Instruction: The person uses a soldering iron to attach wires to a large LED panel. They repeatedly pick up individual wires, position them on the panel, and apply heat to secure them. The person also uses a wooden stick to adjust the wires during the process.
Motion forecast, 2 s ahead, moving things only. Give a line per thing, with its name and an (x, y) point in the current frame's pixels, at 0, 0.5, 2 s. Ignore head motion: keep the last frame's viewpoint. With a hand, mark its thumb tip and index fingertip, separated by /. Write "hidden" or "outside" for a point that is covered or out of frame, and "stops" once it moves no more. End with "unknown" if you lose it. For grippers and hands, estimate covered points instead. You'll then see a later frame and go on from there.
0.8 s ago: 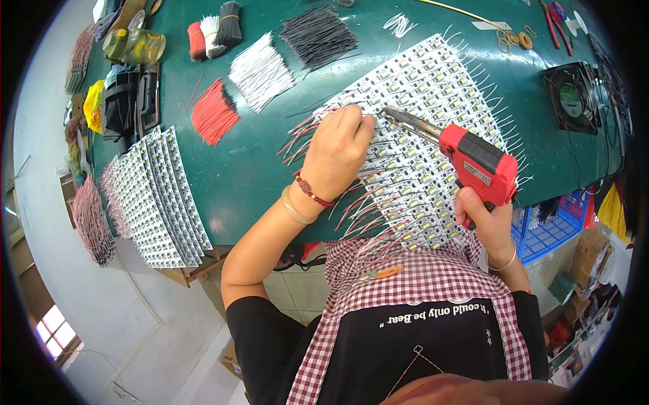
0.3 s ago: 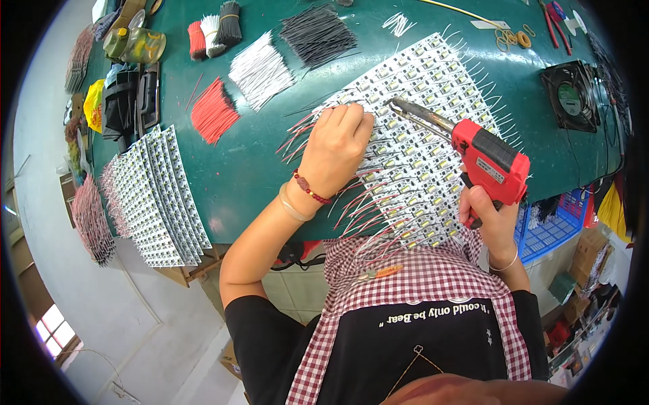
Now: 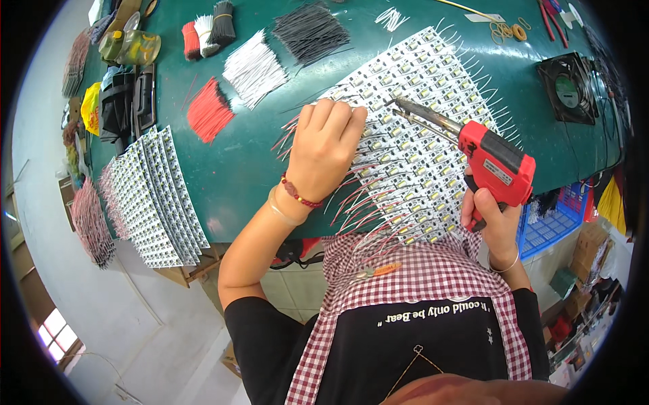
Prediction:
red soldering gun: (495, 162) (480, 171) (479, 187)
left hand: (349, 129)/(364, 112) (360, 141)/(371, 125) (364, 151)/(382, 137)
right hand: (476, 187)/(470, 200) (463, 198)/(460, 197) (463, 210)/(461, 203)

